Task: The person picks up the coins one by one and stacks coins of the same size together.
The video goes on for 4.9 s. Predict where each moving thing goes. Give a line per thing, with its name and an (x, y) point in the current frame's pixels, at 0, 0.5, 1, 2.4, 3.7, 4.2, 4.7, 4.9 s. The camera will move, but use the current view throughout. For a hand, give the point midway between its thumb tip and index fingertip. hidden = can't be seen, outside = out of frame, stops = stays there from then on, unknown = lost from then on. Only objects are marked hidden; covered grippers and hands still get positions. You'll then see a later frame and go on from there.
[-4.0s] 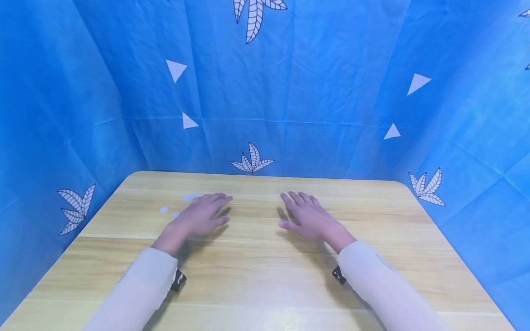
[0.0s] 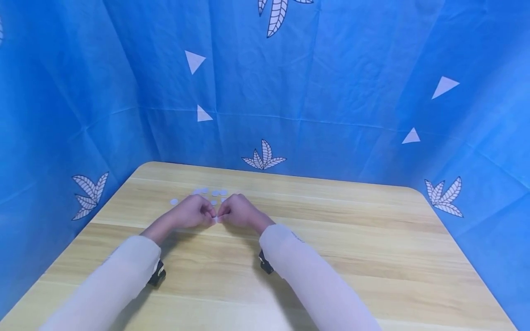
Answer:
large silver coin: (217, 219) (214, 222) (202, 227) (186, 229) stops
left hand: (210, 221) (206, 223) (197, 229) (179, 230) (164, 202) (169, 198) stops
right hand: (214, 220) (210, 223) (202, 226) (183, 229) stops

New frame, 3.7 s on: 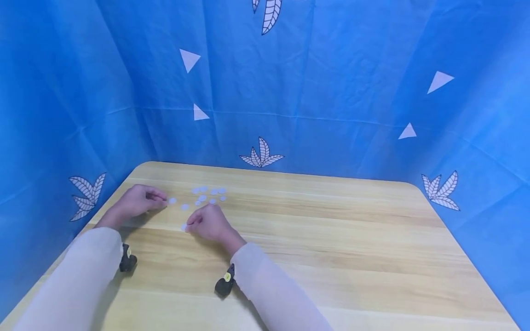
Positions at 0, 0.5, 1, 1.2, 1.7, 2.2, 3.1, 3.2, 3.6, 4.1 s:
large silver coin: (172, 200) (173, 201) (173, 201) (172, 201) (173, 200) (170, 199) (179, 214) (181, 215) (180, 218) (184, 228)
left hand: (162, 201) (167, 198) (169, 201) (168, 201) (168, 200) (165, 198) (174, 212) (175, 213) (174, 215) (176, 226)

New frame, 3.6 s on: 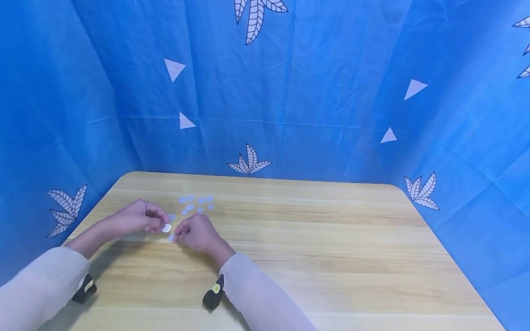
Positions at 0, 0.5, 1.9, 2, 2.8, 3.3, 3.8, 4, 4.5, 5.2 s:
large silver coin: (166, 227) (170, 237) stops
left hand: (161, 224) (162, 235) (164, 238) (165, 239) (161, 232) (160, 220) (164, 214) stops

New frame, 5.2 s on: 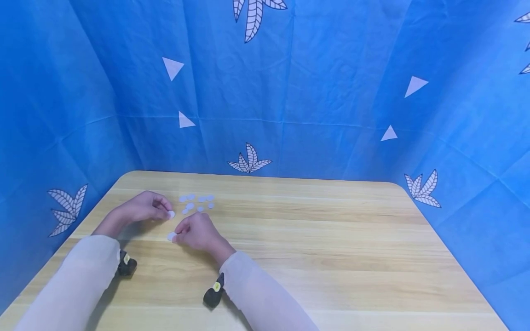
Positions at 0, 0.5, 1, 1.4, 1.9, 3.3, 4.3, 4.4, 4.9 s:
large silver coin: (171, 214) (168, 213) (166, 216) (166, 223) (167, 228) (170, 236) stops
left hand: (165, 214) (163, 212) (160, 216) (159, 221) (159, 227) (162, 235) stops

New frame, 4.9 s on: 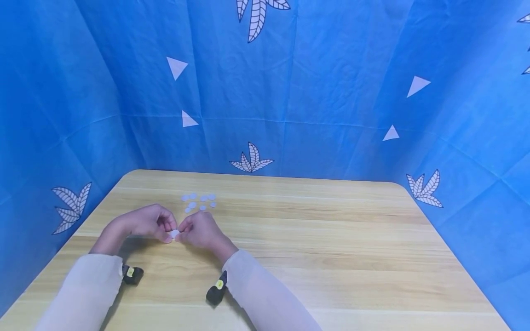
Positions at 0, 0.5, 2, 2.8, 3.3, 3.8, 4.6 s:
left hand: (167, 236) (164, 233) (169, 222) (165, 236) stops
right hand: (173, 236) (172, 237) (172, 237) (172, 236) (172, 236) (172, 236) (191, 207)

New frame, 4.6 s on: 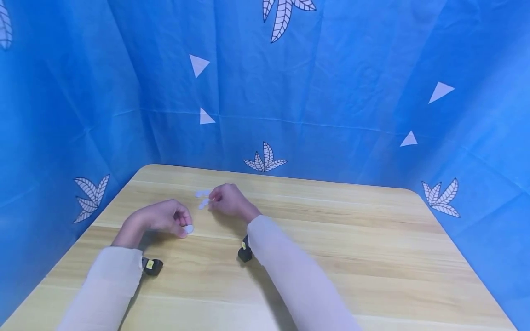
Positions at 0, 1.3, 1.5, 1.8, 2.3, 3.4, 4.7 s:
large silver coin: (205, 202) (205, 202) (204, 202) (205, 204) (207, 209) (216, 215) (216, 232)
right hand: (205, 204) (202, 202) (202, 202) (203, 203) (204, 208) (213, 216) (214, 232)

